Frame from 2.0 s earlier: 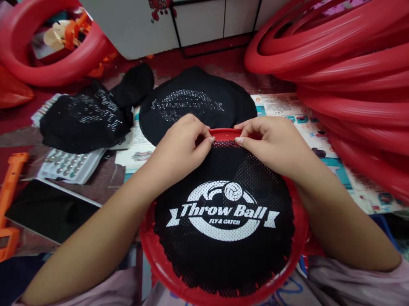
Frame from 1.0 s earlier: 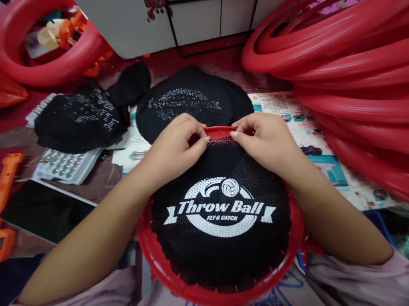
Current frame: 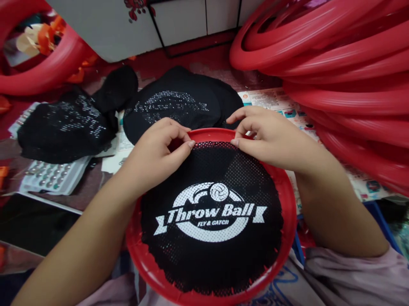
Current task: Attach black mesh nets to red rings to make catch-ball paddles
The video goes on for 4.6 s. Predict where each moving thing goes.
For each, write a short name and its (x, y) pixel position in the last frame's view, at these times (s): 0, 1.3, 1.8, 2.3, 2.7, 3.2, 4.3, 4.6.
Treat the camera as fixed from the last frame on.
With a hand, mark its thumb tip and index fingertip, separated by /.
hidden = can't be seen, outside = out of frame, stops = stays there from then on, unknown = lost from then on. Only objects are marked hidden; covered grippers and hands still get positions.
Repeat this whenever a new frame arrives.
black Throw Ball mesh net: (212, 217) (214, 220) (206, 215) (188, 164) hidden hidden hidden hidden
red pegged ring half: (212, 218) (214, 226) (205, 226) (176, 175) hidden hidden hidden hidden
red ribbed ring cover: (302, 30) (302, 30) (304, 8) hidden hidden hidden hidden hidden
left hand: (191, 142)/(188, 148) (151, 254)/(119, 283) (136, 268)/(158, 236) unknown
right hand: (238, 140)/(240, 150) (269, 82)/(268, 81) (256, 78)/(270, 62) unknown

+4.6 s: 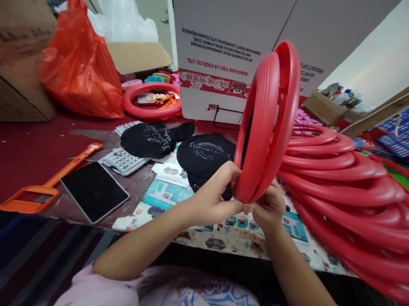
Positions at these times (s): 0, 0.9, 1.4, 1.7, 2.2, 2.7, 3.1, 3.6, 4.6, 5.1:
black Throw Ball mesh net: (247, 136) (242, 134) (240, 134) (240, 134) (238, 136) (257, 136) (253, 142) hidden hidden hidden
red pegged ring half: (257, 128) (252, 121) (251, 127) (251, 127) (248, 130) (246, 133) (237, 131) hidden (184, 273) (146, 272)
red ribbed ring cover: (277, 122) (270, 124) (270, 127) (268, 131) (268, 131) (260, 132) (250, 134) hidden (189, 304) outside
left hand: (253, 212)/(248, 187) (249, 212)/(246, 187) (251, 214)/(246, 188) (251, 218)/(247, 190) (254, 220)/(247, 191) (264, 205)/(252, 179) (240, 179)/(230, 158) unknown
right hand: (244, 207)/(252, 188) (243, 211)/(250, 187) (243, 210)/(248, 193) (242, 214)/(250, 190) (245, 215)/(250, 193) (244, 201)/(246, 190) (227, 213)/(233, 193) unknown

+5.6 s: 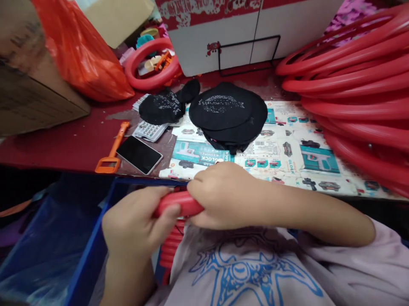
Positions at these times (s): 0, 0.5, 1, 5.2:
black Throw Ball mesh net: hidden hidden (169, 208) (179, 281)
red pegged ring half: (176, 201) (167, 199) (165, 192) (173, 293)
red ribbed ring cover: (177, 209) (167, 208) (166, 203) (178, 284)
left hand: (168, 201)/(168, 193) (143, 204)/(148, 180) (108, 190)/(127, 194) (174, 289)/(174, 294)
right hand: (191, 212)/(201, 199) (184, 214)/(196, 197) (202, 215)/(207, 199) unknown

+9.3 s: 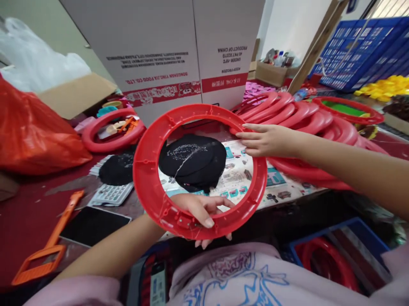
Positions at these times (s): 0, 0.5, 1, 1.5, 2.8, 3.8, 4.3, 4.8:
red pegged ring half with wire: (200, 172) (134, 176) (142, 169) (166, 169) (173, 174) (151, 164) (153, 164) (160, 177)
left hand: (211, 227)/(239, 216) (217, 178)/(214, 162) (215, 175)/(210, 157) (216, 175)/(217, 162) (223, 186)/(223, 167) (220, 182)/(217, 160) (223, 176)/(217, 167) (224, 178)/(215, 161)
right hand: (249, 150)/(249, 153) (214, 218)/(218, 190) (211, 161)/(209, 163) (217, 160)/(218, 161) (213, 175)/(211, 179) (216, 174)/(216, 175) (216, 170)/(217, 169) (218, 169)/(218, 169)

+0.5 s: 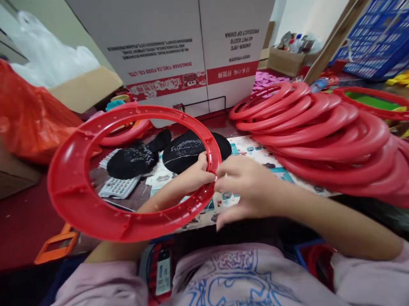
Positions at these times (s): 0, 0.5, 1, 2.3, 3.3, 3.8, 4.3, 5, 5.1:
red pegged ring half with wire: (134, 173) (142, 166) (167, 166) (174, 171) (152, 160) (153, 161) (161, 174) (168, 180) (170, 180)
left hand: (219, 178)/(216, 160) (218, 173)/(213, 154) (219, 174)/(220, 160) (225, 186)/(226, 165) (223, 182)/(220, 158) (226, 175)/(220, 166) (227, 177)/(219, 158) (229, 194)/(225, 161) (229, 194)/(228, 163)
right hand: (212, 223)/(218, 191) (213, 159)/(210, 162) (220, 158)/(221, 159) (215, 173)/(213, 178) (219, 173)/(218, 173) (219, 168)/(220, 168) (221, 167)/(221, 168) (226, 172)/(222, 169) (227, 172)/(217, 168)

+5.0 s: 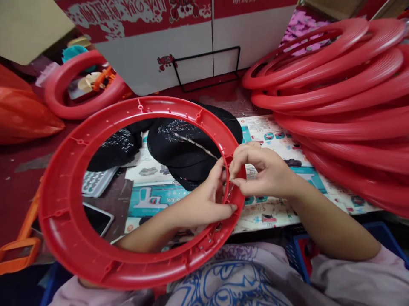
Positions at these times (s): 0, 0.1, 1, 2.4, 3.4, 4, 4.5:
red pegged ring half with wire: (142, 192) (145, 192) (134, 189) (157, 212) (158, 215) (150, 214) (149, 213)
left hand: (238, 210)/(234, 156) (238, 212)/(238, 161) (237, 218)/(234, 161) (239, 190)/(233, 168) (241, 188)/(227, 169) (239, 205)/(232, 188) (239, 211)/(235, 185)

